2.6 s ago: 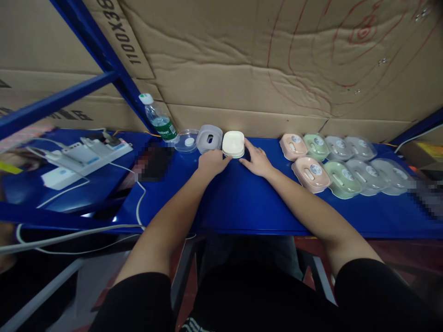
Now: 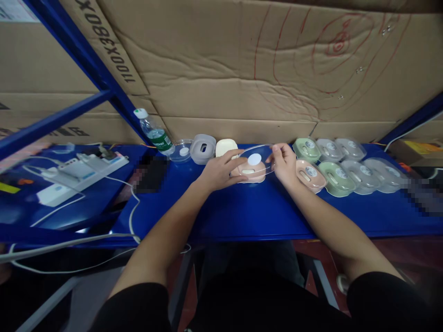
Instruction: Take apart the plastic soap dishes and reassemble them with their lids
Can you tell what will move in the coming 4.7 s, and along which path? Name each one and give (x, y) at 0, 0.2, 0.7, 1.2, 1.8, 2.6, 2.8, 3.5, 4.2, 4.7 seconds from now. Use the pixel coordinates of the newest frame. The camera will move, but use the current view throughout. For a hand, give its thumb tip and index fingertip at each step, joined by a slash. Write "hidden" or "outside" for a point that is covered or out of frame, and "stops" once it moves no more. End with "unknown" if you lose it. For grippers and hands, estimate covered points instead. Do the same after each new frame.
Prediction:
clear plastic soap dish lid: (253, 160) (250, 148) (178, 140) (180, 149) stops
pink slotted soap dish shell: (249, 172) (249, 172) (248, 171) (247, 171) (247, 170) (249, 163) (249, 163) (262, 161) (202, 134) (204, 142)
left hand: (246, 175)/(244, 158) (234, 165)/(229, 158) (184, 144)/(173, 149) (185, 152)/(177, 154) (186, 154)/(181, 154) (249, 178)/(243, 149) (249, 183)/(244, 148) (243, 174)/(251, 160) (206, 148)/(200, 151) (210, 155)/(201, 155)
right hand: (273, 145)/(270, 150) (277, 142)/(269, 143) (256, 164)/(255, 156) (250, 174)/(248, 160) (248, 183)/(246, 159) (248, 172)/(248, 161) (250, 170)/(251, 159) (287, 140)/(276, 153) (263, 238)/(244, 207) unknown

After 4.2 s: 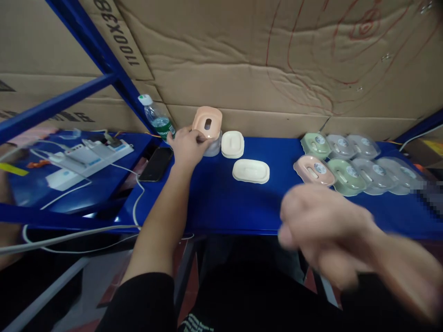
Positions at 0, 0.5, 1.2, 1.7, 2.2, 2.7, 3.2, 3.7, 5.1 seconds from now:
pink slotted soap dish shell: (207, 124) (209, 132) stops
cream soap dish tray: (251, 172) (251, 172) (251, 172) (264, 160) (270, 150) (236, 141) stops
clear plastic soap dish lid: (316, 170) (316, 170) (316, 170) (316, 170) (316, 170) (316, 170) (309, 174) (282, 166) (243, 122)
pink slotted soap dish shell: (314, 172) (314, 172) (314, 172) (314, 172) (314, 172) (314, 172) (308, 177) (280, 169) (272, 170)
left hand: (211, 139)/(204, 142) (215, 146)/(206, 147) (235, 150)/(231, 145) (247, 169)/(255, 152) (254, 167)/(257, 161) (245, 156)/(241, 156) (238, 155)/(238, 149) (238, 151)/(236, 149) (236, 147)/(229, 146)

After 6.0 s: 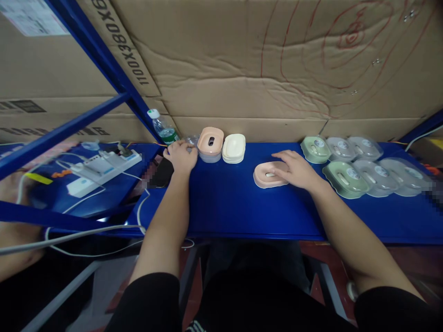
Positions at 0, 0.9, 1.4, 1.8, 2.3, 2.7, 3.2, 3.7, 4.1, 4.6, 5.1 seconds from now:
pink slotted soap dish shell: (271, 174) (262, 170) (265, 166) (265, 163) (218, 123) (211, 136) stops
cream soap dish tray: hidden hidden (263, 182) (263, 182) (263, 182) (264, 179) (265, 179) (257, 174) (259, 159) (237, 146) (235, 145)
left hand: (194, 149)/(194, 148) (259, 186)/(259, 159) (248, 172)/(257, 160) (257, 180)/(251, 148) (223, 147)/(212, 142) (218, 151)/(208, 148) (218, 152)/(208, 141) (247, 167)/(246, 160) (258, 180)/(258, 173) (235, 162)/(237, 149) (232, 159)/(236, 150)
right hand: (270, 170)/(271, 157) (260, 184)/(260, 162) (271, 165)/(273, 150) (284, 152)/(280, 151) (274, 157)/(276, 149) (262, 182)/(259, 165) (277, 197)/(266, 172) (269, 185)/(264, 185) (261, 179)/(257, 176) (262, 175)/(258, 165) (294, 157)/(309, 141)

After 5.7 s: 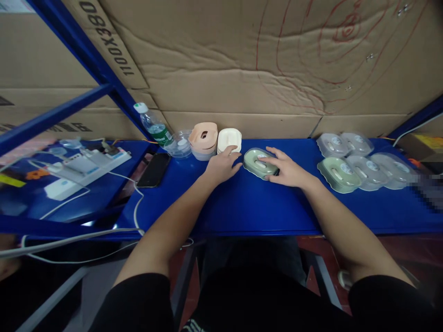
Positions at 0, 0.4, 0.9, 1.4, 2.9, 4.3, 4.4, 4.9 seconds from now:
clear plastic soap dish lid: (259, 160) (259, 160) (265, 151) (167, 115) (178, 143) stops
green slotted soap dish shell: (259, 163) (260, 167) (259, 167) (259, 167) (260, 157) (202, 130) stops
cream soap dish tray: hidden hidden hidden hidden (259, 176) (258, 173) (258, 176) (255, 151)
left hand: (239, 164)/(240, 156) (251, 174)/(251, 154) (246, 166)/(244, 162) (176, 130)/(174, 130) (252, 179)/(252, 149) (209, 141)/(196, 130) (209, 143)/(196, 129) (213, 141)/(193, 123)
right hand: (263, 180)/(257, 160) (263, 172)/(260, 155) (295, 140)/(279, 141) (267, 159)/(268, 158) (265, 165)/(268, 151) (263, 183)/(262, 163) (271, 191)/(263, 173) (265, 168)/(266, 165)

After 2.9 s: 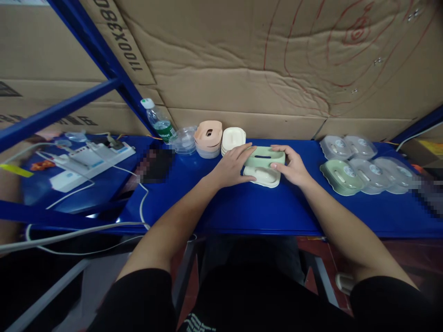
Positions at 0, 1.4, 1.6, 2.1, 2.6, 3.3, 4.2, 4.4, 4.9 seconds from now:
green slotted soap dish shell: (264, 157) (207, 128) stops
cream soap dish tray: (262, 175) (262, 173) (262, 175) (260, 150) (232, 135) stops
clear plastic soap dish lid: (343, 174) (343, 174) (343, 174) (343, 174) (343, 174) (343, 174) (260, 166) (263, 162) (262, 161)
green slotted soap dish shell: (342, 177) (342, 177) (342, 177) (342, 177) (342, 177) (342, 177) (259, 170) (262, 166) (258, 168)
left hand: (256, 178)/(256, 148) (214, 139)/(201, 128) (214, 141)/(201, 127) (218, 139)/(199, 121) (219, 138)/(204, 122) (254, 168)/(253, 152) (253, 179)/(255, 160) (254, 176)/(255, 157) (250, 170)/(255, 155)
right hand: (269, 165)/(272, 151) (266, 183)/(265, 163) (274, 191)/(266, 173) (270, 168)/(270, 165) (236, 146)/(235, 146) unknown

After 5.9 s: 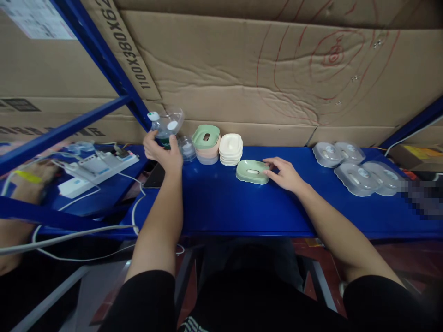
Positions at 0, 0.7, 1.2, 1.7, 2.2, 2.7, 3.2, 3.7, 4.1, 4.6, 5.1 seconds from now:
clear plastic soap dish lid: (170, 125) (185, 146) (177, 148) stops
green slotted soap dish shell: (253, 172) (253, 171) (250, 171) (249, 172) (252, 167) (261, 164) (212, 124) (205, 133) stops
cream soap dish tray: hidden hidden (249, 181) (249, 181) (249, 181) (249, 181) (249, 181) (248, 180) (248, 178) (250, 142) (229, 141)
left hand: (169, 137)/(155, 130) (178, 142)/(171, 138) (245, 173)/(240, 153) (251, 184)/(248, 153) (250, 177)/(249, 162) (252, 183)/(253, 158) (213, 144)/(205, 136) (212, 145)/(199, 131) (215, 145)/(200, 130) (241, 166)/(240, 160) (222, 150)/(220, 147)
right hand: (262, 172)/(260, 163) (260, 183)/(259, 163) (259, 183)/(260, 176) (259, 180)/(261, 175) (265, 169)/(266, 166) (277, 155)/(277, 161) (261, 171)/(262, 166) (258, 183)/(256, 171) (259, 193)/(256, 181) (254, 161)/(263, 154) (226, 146)/(234, 143)

